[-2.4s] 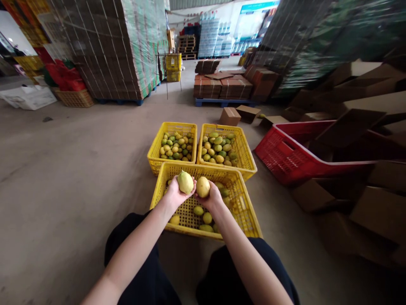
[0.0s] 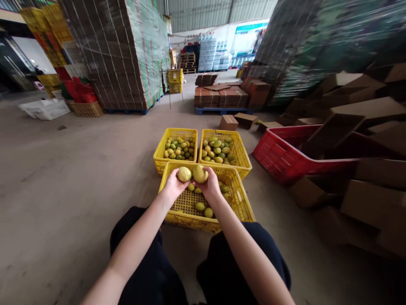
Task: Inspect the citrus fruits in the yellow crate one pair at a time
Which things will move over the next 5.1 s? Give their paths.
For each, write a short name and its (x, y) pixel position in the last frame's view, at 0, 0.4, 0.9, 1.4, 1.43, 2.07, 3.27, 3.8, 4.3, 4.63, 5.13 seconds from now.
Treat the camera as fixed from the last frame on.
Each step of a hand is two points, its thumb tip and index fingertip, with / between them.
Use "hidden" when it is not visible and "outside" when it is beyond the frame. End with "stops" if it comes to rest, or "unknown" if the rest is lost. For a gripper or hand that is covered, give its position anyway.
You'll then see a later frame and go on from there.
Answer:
pale green lemon: (184, 175) (184, 176) (176, 168) (193, 170) (195, 172) (200, 172) (197, 170) (196, 170) (196, 170) (197, 169) (196, 173)
yellow lemon: (200, 175) (208, 177) (205, 181) (215, 172) (215, 172) hidden (212, 173) (210, 173) (209, 176) (213, 173) (211, 177)
left hand: (180, 168)/(184, 165) (181, 170)/(188, 170) (172, 165)/(181, 166) (199, 176)/(195, 163) (200, 178)/(197, 164) (208, 180)/(202, 164) (195, 170)/(194, 169) (198, 171)/(197, 167) (195, 168)/(195, 169) stops
right hand: (203, 167)/(202, 167) (211, 169)/(207, 170) (208, 174)/(204, 176) (207, 176)/(218, 167) (207, 177)/(218, 168) unknown

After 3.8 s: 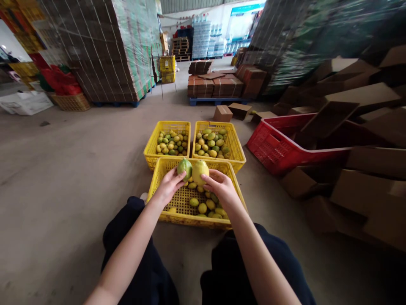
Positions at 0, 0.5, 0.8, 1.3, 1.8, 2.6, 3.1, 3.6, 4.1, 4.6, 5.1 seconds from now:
pale green lemon: (185, 169) (185, 170) (186, 169) (185, 173) (184, 179) (187, 181) (184, 171) (185, 173) (181, 170) (174, 177) (182, 175)
yellow lemon: (200, 173) (199, 176) (203, 173) (201, 176) (198, 184) (202, 183) (204, 174) (201, 173) (199, 172) (205, 180) (204, 177)
left hand: (186, 171)/(186, 166) (183, 168)/(184, 169) (182, 169)/(183, 168) (180, 166)/(185, 165) (183, 168)/(185, 172) (182, 167)/(193, 183) (190, 175)/(182, 165) (192, 181)/(186, 165) (188, 175)/(182, 161) (172, 165)/(179, 165) (179, 163)/(181, 157)
right hand: (201, 175)/(201, 172) (200, 177)/(196, 171) (207, 171)/(207, 172) (205, 168)/(201, 174) (198, 171)/(196, 178) (203, 172)/(200, 180) (201, 171)/(209, 167) (197, 177)/(199, 162) (192, 180)/(201, 166) (208, 169)/(199, 166) (208, 169)/(207, 162)

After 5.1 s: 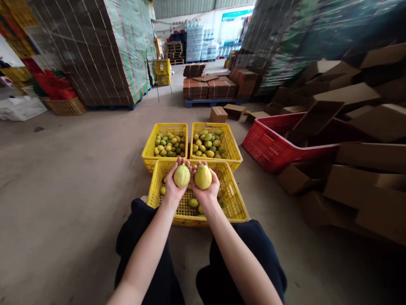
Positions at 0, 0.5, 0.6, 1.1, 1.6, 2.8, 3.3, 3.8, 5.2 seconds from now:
pale green lemon: (181, 176) (179, 177) (179, 177) (178, 178) (175, 178) (153, 185) (187, 185) hidden hidden
left hand: (178, 164)/(179, 159) (174, 165)/(176, 161) (174, 165)/(176, 161) (173, 167)/(174, 164) (170, 168)/(171, 164) (149, 179)/(152, 171) (184, 175)/(185, 173) (186, 185)/(186, 188) (175, 186)/(180, 189)

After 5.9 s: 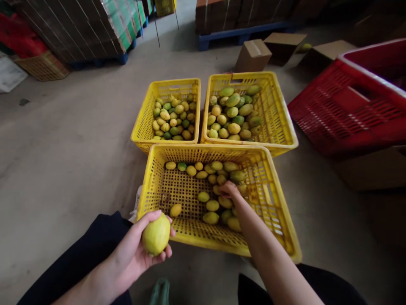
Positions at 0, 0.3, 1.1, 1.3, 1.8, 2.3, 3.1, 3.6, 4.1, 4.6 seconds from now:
smooth round yellow lemon: (156, 234) (154, 233) (154, 204) (154, 212) (177, 215) (195, 250) (184, 254) (187, 235) (186, 250) (177, 232)
large rough yellow-green lemon: hidden hidden (200, 181) (250, 208) (201, 274) (275, 294) (232, 273) (232, 267) (243, 263) (234, 264)
left hand: (160, 212)/(167, 218) (159, 213)/(165, 218) (149, 189)/(160, 189) (149, 190)/(160, 194) (169, 195)/(182, 196) (226, 296)/(207, 222) (210, 274)/(197, 224) (185, 212)/(205, 229) (191, 269)/(189, 211) (162, 222)/(169, 206)

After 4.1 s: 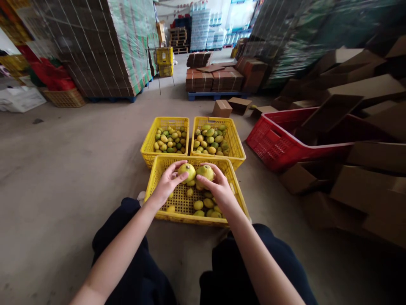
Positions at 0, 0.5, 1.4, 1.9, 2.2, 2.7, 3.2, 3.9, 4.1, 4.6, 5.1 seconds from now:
smooth round yellow lemon: (187, 173) (182, 171) (174, 173) (173, 177) (174, 178) (178, 181) stops
large rough yellow-green lemon: (205, 175) (202, 174) (204, 181) (203, 183) (201, 183) (201, 184) (200, 184) (200, 185) (196, 187) (203, 187) (203, 187)
left hand: (189, 172)/(187, 162) (178, 163)/(179, 164) (173, 167)/(180, 166) (170, 171)/(178, 170) (170, 167)/(174, 167) (173, 170)/(179, 173) (171, 167)/(176, 173) (173, 176)/(181, 172) (176, 174)/(185, 171) (171, 167)/(182, 172) (172, 174)/(182, 172)
right hand: (197, 176)/(200, 166) (204, 170)/(203, 168) (208, 168)/(199, 174) (208, 175)/(200, 176) (206, 173)/(199, 176) (207, 175)/(202, 175) (204, 178)/(195, 176) (202, 175)/(197, 178) (199, 177)/(196, 177) (202, 175)/(200, 178) (205, 178)/(202, 177)

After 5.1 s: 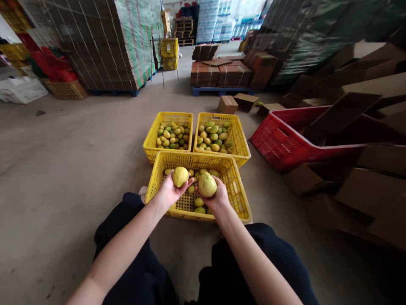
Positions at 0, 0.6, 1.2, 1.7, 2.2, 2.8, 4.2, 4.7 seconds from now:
large rough yellow-green lemon: (207, 185) (204, 180) (203, 182) (207, 173) (207, 174) (209, 175) (202, 186) (205, 186)
left hand: (175, 171)/(186, 169) (176, 167)/(184, 168) (174, 167)/(181, 170) (194, 173)/(183, 160) (198, 181)/(189, 162) (178, 162)/(187, 167) (173, 163)/(176, 167) (171, 163)/(174, 167)
right hand: (209, 175)/(206, 174) (208, 172)/(203, 172) (204, 173)/(203, 173) (198, 176)/(207, 164) (199, 180)/(205, 165) (209, 174)/(210, 167) (205, 177)/(204, 178) (210, 177)/(208, 178)

